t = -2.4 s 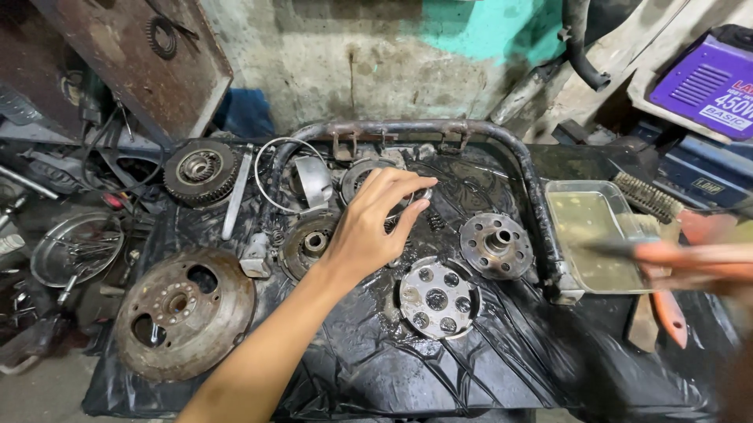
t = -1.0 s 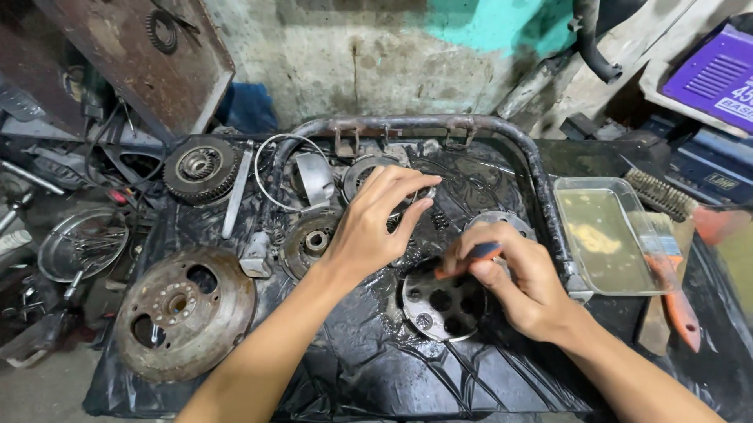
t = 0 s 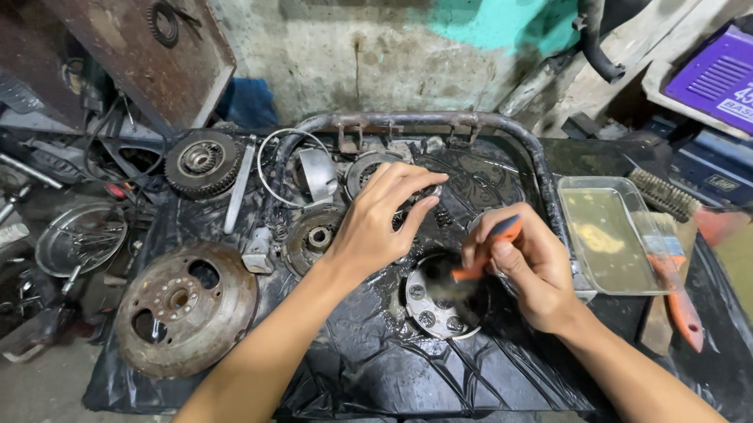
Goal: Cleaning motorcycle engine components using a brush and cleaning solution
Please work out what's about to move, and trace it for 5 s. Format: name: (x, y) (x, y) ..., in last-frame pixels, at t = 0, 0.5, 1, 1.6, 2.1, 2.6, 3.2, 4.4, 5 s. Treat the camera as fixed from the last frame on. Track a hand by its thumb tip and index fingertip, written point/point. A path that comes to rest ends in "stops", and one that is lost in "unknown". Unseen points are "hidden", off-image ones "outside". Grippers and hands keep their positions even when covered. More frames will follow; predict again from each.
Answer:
orange-handled paintbrush with blue tip: (476, 261) (462, 270) (478, 303) (483, 302) (469, 285) (461, 273) (493, 264) (501, 276) (501, 280)
right hand: (495, 247)/(474, 246) (484, 268)/(463, 264) (494, 295)/(488, 302) (507, 271)/(499, 284) (507, 242)/(496, 267) (501, 230)/(485, 251) (520, 222)/(504, 232) (527, 242)/(504, 250) (536, 248)/(511, 250)

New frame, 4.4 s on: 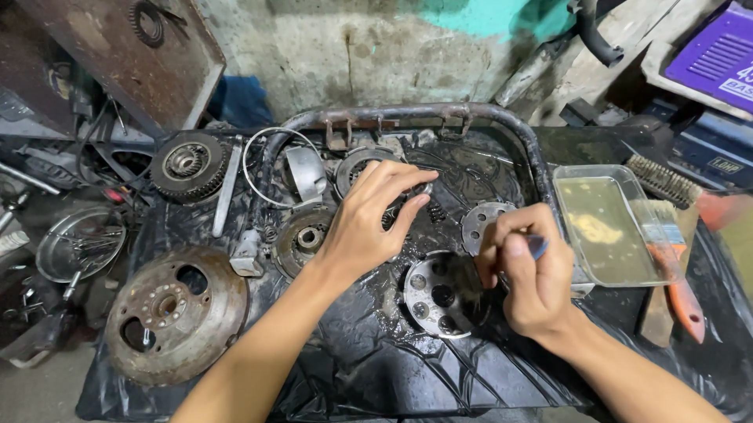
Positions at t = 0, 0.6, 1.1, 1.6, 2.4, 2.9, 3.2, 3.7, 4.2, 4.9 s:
orange-handled paintbrush with blue tip: (492, 273) (492, 276) (472, 271) (481, 270) (476, 271) (475, 268) (477, 268) (492, 255) (465, 249) (469, 252)
right hand: (517, 237)/(495, 245) (527, 243)/(503, 245) (512, 243)/(488, 250) (520, 240)/(495, 248) (520, 241)/(493, 247) (515, 244)/(489, 248) (519, 240)/(491, 245) (526, 212)/(505, 222) (507, 199)/(491, 206) (507, 194)/(490, 201)

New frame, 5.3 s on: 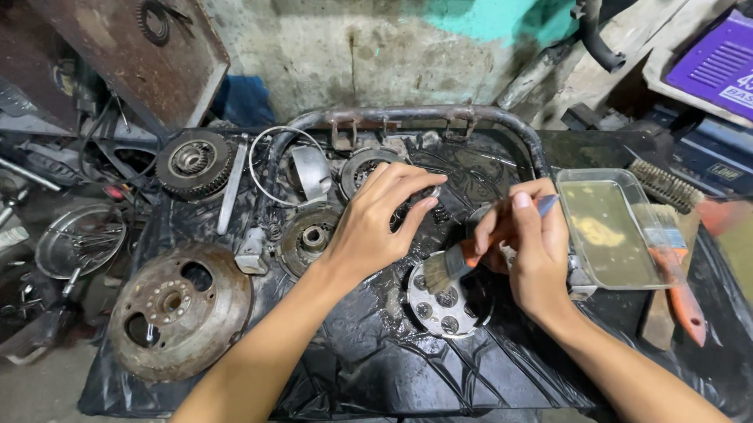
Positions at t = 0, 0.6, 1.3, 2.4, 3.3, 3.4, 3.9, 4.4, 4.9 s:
orange-handled paintbrush with blue tip: (475, 248) (469, 261) (469, 252) (470, 257) (471, 253) (467, 255) (470, 255) (482, 265) (477, 269)
right hand: (520, 195)/(502, 200) (504, 200)/(486, 210) (505, 198)/(487, 208) (501, 199)/(483, 212) (504, 199)/(488, 210) (501, 201)/(484, 212) (502, 204)/(486, 214) (500, 202)/(486, 214) (490, 208)/(475, 220)

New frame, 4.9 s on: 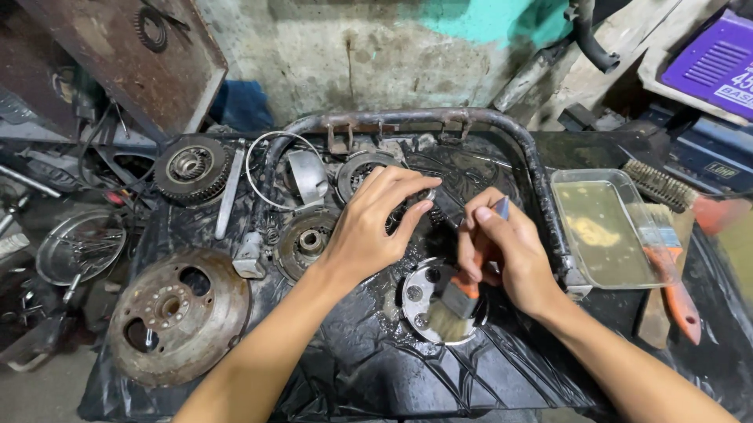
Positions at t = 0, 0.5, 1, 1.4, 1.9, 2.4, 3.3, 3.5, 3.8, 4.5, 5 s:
orange-handled paintbrush with blue tip: (472, 270) (475, 266) (479, 255) (488, 258) (459, 264) (483, 258) (512, 229) (534, 220) (525, 226) (495, 215) (491, 231)
small metal nut: (431, 194) (431, 195) (431, 195) (430, 195) (430, 195) (429, 195) (428, 188) (430, 198) (432, 198) (415, 182) (414, 188)
left hand: (431, 201)/(439, 182) (430, 202)/(439, 182) (431, 202)/(438, 183) (430, 202)/(438, 182) (431, 202)/(438, 182) (431, 201)/(439, 182) (424, 195)/(435, 179) (422, 196)/(438, 186) (427, 203)/(438, 192) (406, 187)/(419, 171) (409, 193)/(423, 175)
right hand: (484, 209)/(469, 221) (492, 203)/(475, 214) (499, 198)/(482, 208) (504, 194)/(488, 204) (492, 211)/(477, 220) (504, 224)/(491, 229) (552, 194)/(545, 199) (605, 202)/(598, 206) (585, 216)/(580, 218) (526, 236)/(515, 216) (524, 261)/(515, 253)

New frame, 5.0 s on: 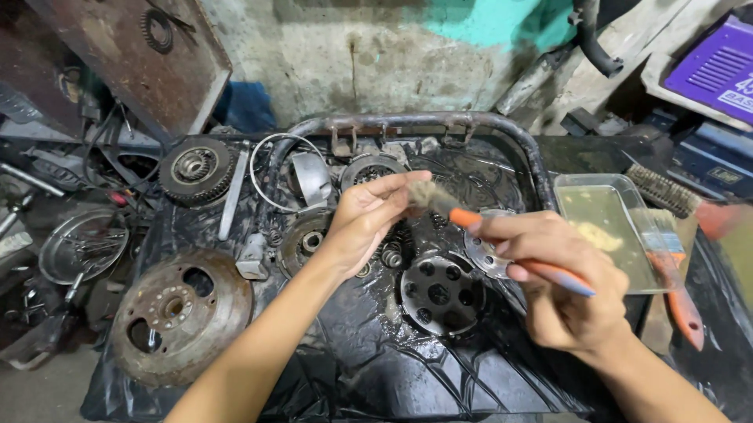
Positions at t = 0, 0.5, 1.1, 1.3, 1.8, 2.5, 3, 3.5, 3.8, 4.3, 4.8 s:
orange-handled paintbrush with blue tip: (494, 235) (494, 236) (498, 236) (504, 231) (513, 225) (504, 233) (516, 218) (521, 215) (519, 213) (521, 200) (520, 203)
small metal nut: (416, 192) (424, 187) (427, 190) stops
left hand: (412, 196)/(426, 178) (415, 194)/(425, 173) (418, 196)/(424, 165) (420, 198)/(426, 166) (422, 202)/(426, 167) stops
right hand: (527, 265)/(518, 257) (527, 267)/(514, 253) (536, 262)/(525, 250) (536, 260)/(526, 246) (548, 244)/(538, 232) (537, 257)/(530, 246) (554, 231)/(542, 219) (561, 218)/(548, 209) (564, 209)/(551, 199) (569, 188)/(556, 181) (575, 180)/(560, 179)

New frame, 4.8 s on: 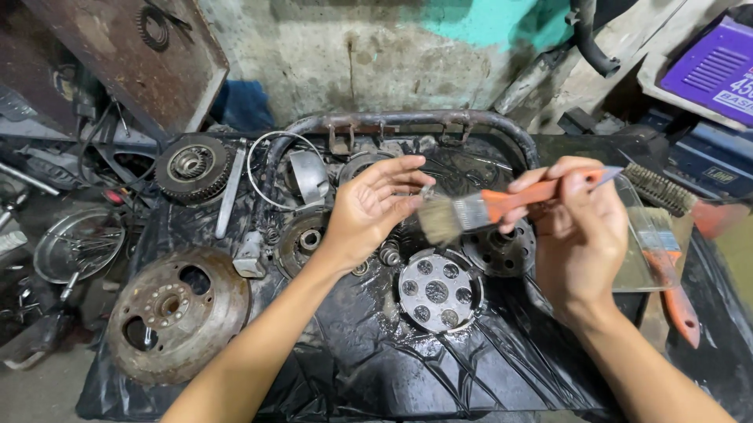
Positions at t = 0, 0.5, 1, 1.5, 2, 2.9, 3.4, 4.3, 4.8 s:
orange-handled paintbrush with blue tip: (518, 200) (536, 198) (529, 197) (534, 186) (526, 209) (512, 212) (510, 215) (506, 210) (525, 201)
left hand: (423, 204)/(420, 162) (423, 199)/(419, 167) (424, 202)/(421, 148) (425, 202)/(420, 151) (427, 202)/(416, 146) (420, 203)/(425, 153) stops
right hand: (573, 177)/(558, 176) (594, 192)/(588, 187) (581, 184)/(577, 178) (585, 178)/(583, 175) (575, 196)/(571, 192) (547, 208)/(541, 201) (550, 203)/(543, 197) (543, 197)/(535, 193) (573, 188)/(567, 181)

